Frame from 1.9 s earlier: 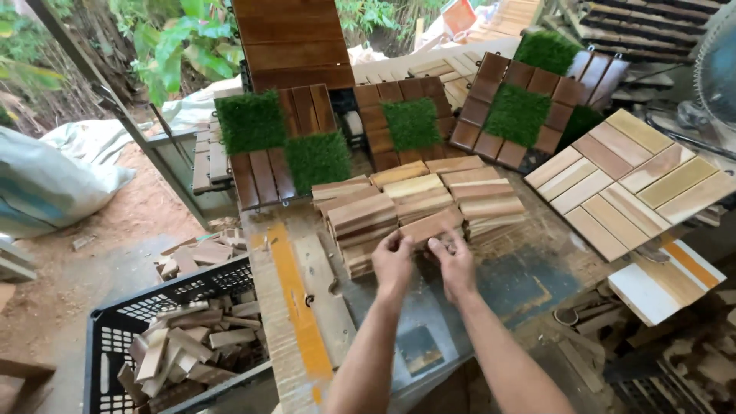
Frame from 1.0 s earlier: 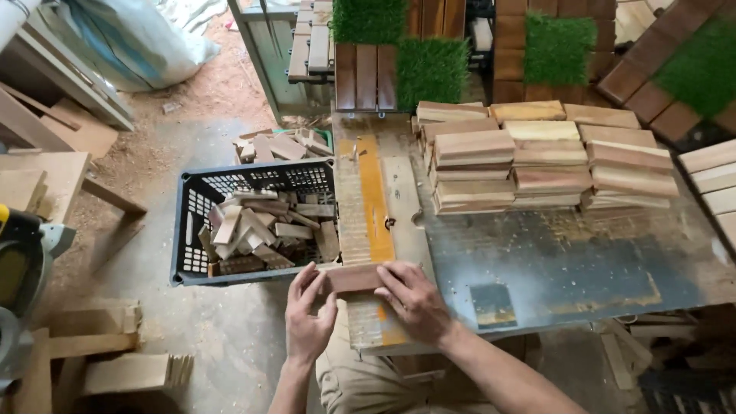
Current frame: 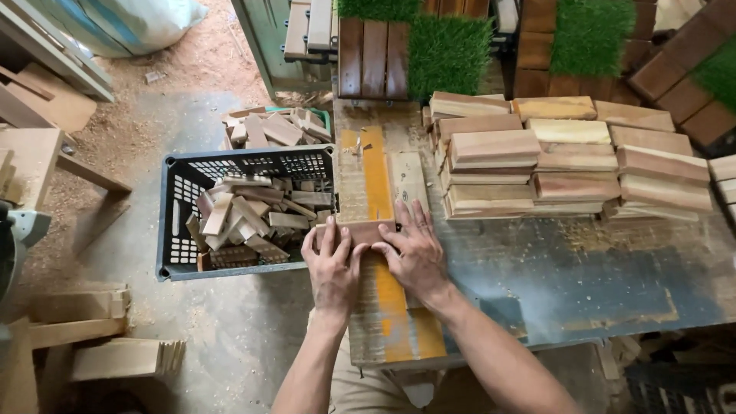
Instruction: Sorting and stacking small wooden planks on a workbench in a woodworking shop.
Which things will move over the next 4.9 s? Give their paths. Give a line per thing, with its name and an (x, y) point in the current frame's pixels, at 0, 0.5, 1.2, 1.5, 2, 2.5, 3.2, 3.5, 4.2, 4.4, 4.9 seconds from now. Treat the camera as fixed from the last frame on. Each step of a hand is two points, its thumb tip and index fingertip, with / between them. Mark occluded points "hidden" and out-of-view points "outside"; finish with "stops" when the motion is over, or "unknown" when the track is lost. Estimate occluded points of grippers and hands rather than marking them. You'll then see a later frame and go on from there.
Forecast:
reddish-brown wooden plank: (361, 232) (362, 194) (363, 197) (354, 284) (363, 269) (362, 232) (356, 179) (372, 193) (379, 228) (378, 234) (342, 238)
left hand: (368, 244)/(348, 229) (362, 206)/(342, 192) (374, 216)/(358, 211) (334, 303)/(317, 277) (365, 294)/(353, 268) (365, 248)/(351, 225) (358, 197)/(348, 174) (358, 202)/(364, 211) (341, 289)/(327, 243) (359, 307)/(335, 264) (283, 284)/(280, 250)
right hand: (371, 245)/(379, 227) (370, 207)/(376, 190) (376, 264)/(391, 225) (383, 316)/(381, 285) (383, 293)/(379, 270) (373, 247)/(376, 228) (368, 194)/(368, 177) (399, 204)/(395, 186) (414, 233)/(407, 226) (416, 238)/(408, 227) (392, 267)/(375, 231)

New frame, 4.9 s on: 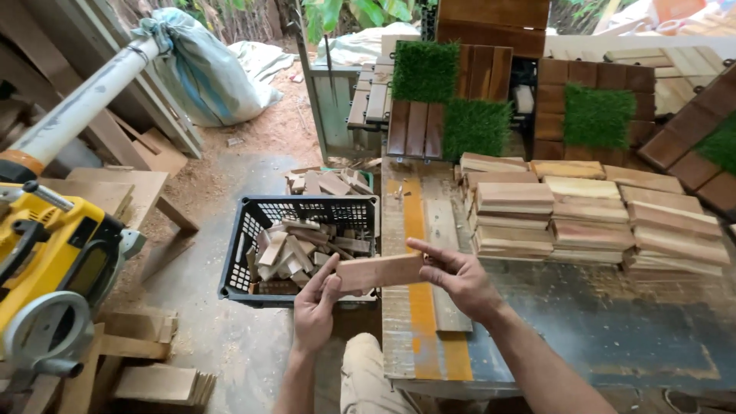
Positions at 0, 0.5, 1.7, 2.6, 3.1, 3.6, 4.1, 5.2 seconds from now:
reddish-brown wooden plank: (379, 271) (296, 240) (309, 235) stops
pale wooden plank: (514, 236) (514, 236) (436, 280) (402, 282) (401, 253) (404, 227) (402, 257) (404, 275)
left hand: (336, 281)/(336, 257) (286, 260)/(275, 275) (402, 284)/(380, 258) (399, 301)/(390, 276) (401, 266)/(391, 249) (389, 235)/(391, 216) (413, 266)/(397, 236) (398, 291)/(393, 273)
right hand: (423, 272)/(411, 245) (444, 274)/(438, 256) (470, 287)/(476, 259) (417, 297)/(415, 280) (410, 266)/(416, 254) (409, 242)/(417, 227) (405, 300)/(421, 264) (409, 287)/(412, 271)

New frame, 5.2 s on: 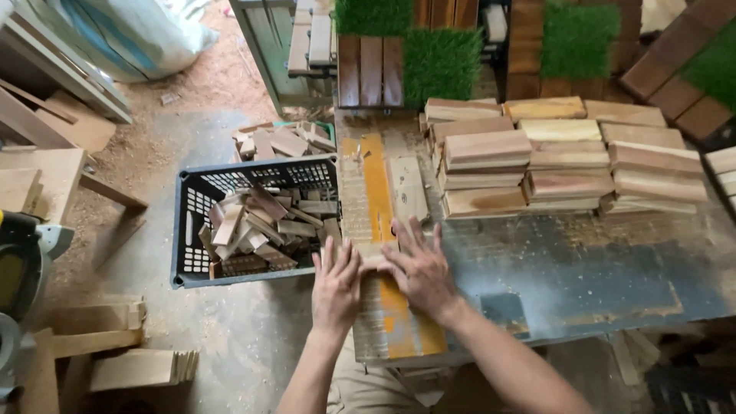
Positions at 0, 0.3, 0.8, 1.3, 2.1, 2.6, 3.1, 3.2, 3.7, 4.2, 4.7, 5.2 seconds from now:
pale wooden plank: (370, 255) (370, 238) (367, 195) (362, 218) (374, 245) (361, 261) (275, 227) (262, 214) (273, 228) stops
orange-brown wooden plank: (484, 200) (484, 200) (484, 200) (484, 200) (484, 200) (484, 200) (484, 200) (484, 200) (484, 200) (486, 216) (435, 246) (362, 280)
left hand: (367, 269)/(359, 250) (366, 248)/(357, 230) (362, 212)/(351, 192) (328, 216)/(332, 223) (341, 262)/(345, 251) (319, 283)/(325, 271) (233, 263)/(230, 254) (243, 246)/(230, 260) (475, 232)/(450, 201) (474, 234)/(450, 204) (401, 248)/(391, 225) (324, 298)/(333, 290)
right hand: (378, 266)/(379, 247) (377, 243)/(379, 227) (373, 206)/(372, 190) (394, 229)/(389, 206) (418, 261)/(411, 247) (400, 273)/(399, 251) (355, 305)/(346, 271) (372, 287)/(364, 256) (522, 234)/(539, 216) (513, 236)/(523, 224) (468, 257)/(474, 230) (394, 290)/(387, 273)

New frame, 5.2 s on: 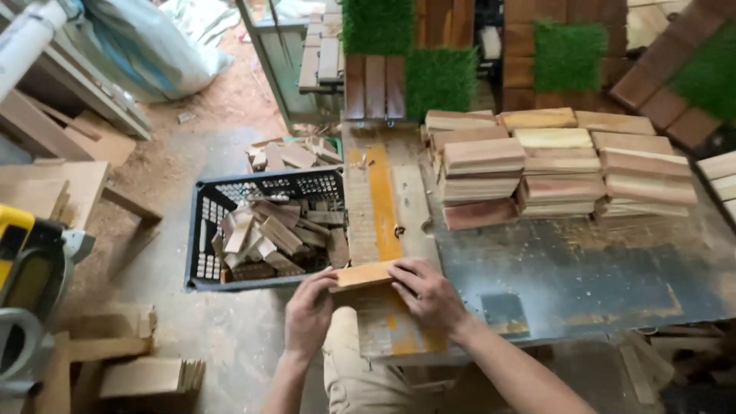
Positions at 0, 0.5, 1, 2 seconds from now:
orange-brown wooden plank: (365, 275) (367, 268) (365, 229) (364, 164)
left hand: (328, 292)/(336, 284) (362, 287)/(357, 270) (362, 240)/(354, 228) (348, 179)/(350, 170)
right hand: (394, 284)/(388, 268) (383, 281)/(383, 263) (372, 239)/(379, 223) (371, 172)/(373, 161)

